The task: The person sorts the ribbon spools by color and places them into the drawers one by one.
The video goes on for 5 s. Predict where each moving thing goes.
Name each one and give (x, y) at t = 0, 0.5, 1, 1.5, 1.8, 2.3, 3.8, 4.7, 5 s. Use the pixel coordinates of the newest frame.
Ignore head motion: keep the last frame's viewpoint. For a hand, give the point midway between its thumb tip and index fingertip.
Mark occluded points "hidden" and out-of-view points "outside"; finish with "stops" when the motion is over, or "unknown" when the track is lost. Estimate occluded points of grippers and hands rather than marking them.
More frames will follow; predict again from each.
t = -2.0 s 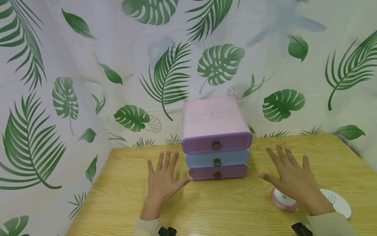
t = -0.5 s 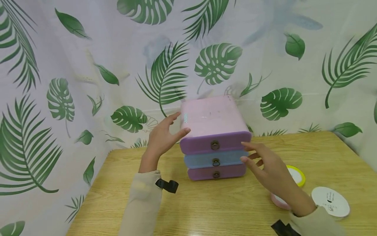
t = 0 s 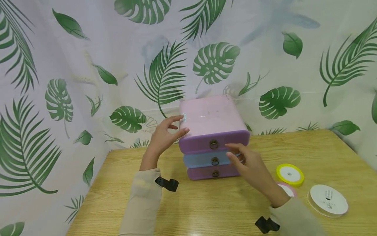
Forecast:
purple plastic drawer with ring pull: (214, 142) (214, 142) (214, 142) (216, 153) (219, 165) (220, 173) stops
pink ribbon spool: (286, 191) (286, 191) (286, 191) (286, 191) (286, 191) (286, 191) (283, 194) (290, 165) (281, 149)
right hand: (228, 148) (222, 147) (215, 148) (218, 161) (221, 174) (227, 185) (280, 189) (288, 162) (279, 146)

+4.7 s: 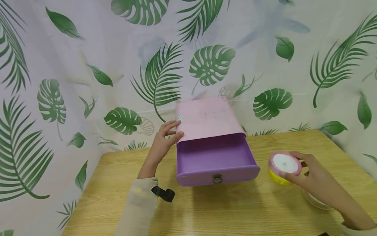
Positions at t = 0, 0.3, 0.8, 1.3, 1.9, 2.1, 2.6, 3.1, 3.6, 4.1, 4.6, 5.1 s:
purple plastic drawer with ring pull: (217, 173) (217, 173) (217, 173) (217, 173) (217, 173) (217, 173) (217, 173) (218, 174) (217, 163) (212, 145) stops
pink ribbon spool: (285, 164) (276, 148) (238, 146) (220, 150) (216, 160) (216, 160) (216, 160) (216, 160) (215, 150) hidden hidden hidden
right hand: (282, 161) (274, 145) (239, 142) (223, 147) (242, 156) (245, 179) (224, 185) (218, 184) (215, 170) (211, 151) (210, 149) (219, 161)

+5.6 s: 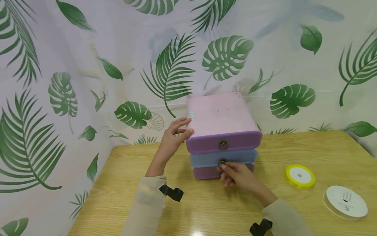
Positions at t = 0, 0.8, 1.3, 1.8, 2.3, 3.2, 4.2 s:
blue plastic drawer with ring pull: (223, 158) (229, 184) (230, 198) stops
white ribbon spool: (346, 202) (346, 202) (346, 202) (346, 202) (346, 202) (347, 202) (285, 169)
right hand: (223, 163) (229, 192) (234, 210) (277, 201) (337, 181) (342, 195) (288, 163)

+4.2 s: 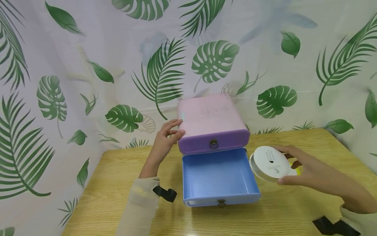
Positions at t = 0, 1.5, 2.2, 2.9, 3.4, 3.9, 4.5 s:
blue plastic drawer with ring pull: (221, 195) (221, 195) (221, 195) (222, 198) (220, 193) (216, 165) (214, 157)
white ribbon spool: (270, 163) (217, 182) (217, 182) (217, 182) (216, 179) (213, 156) hidden
right hand: (274, 159) (224, 169) (248, 205) (227, 208) (221, 196) (215, 168) (215, 161)

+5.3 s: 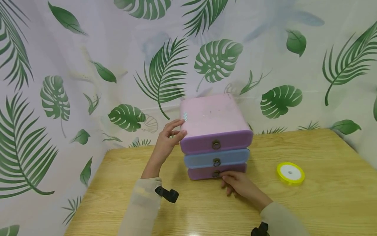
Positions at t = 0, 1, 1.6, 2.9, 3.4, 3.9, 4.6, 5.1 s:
purple plastic drawer with ring pull: (216, 172) (219, 181) (226, 207) stops
yellow ribbon spool: (290, 173) (290, 173) (290, 173) (290, 173) (290, 174) (280, 173) (235, 185) (221, 190)
right hand: (225, 171) (224, 186) (232, 215) (291, 167) (287, 168) (278, 167) (238, 179) (228, 180)

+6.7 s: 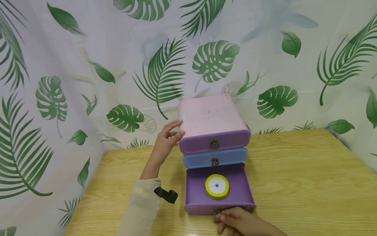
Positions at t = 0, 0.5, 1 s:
purple plastic drawer with ring pull: (220, 205) (220, 192) (216, 176)
yellow ribbon spool: (217, 186) (217, 176) (214, 168)
right hand: (221, 213) (221, 196) (217, 178)

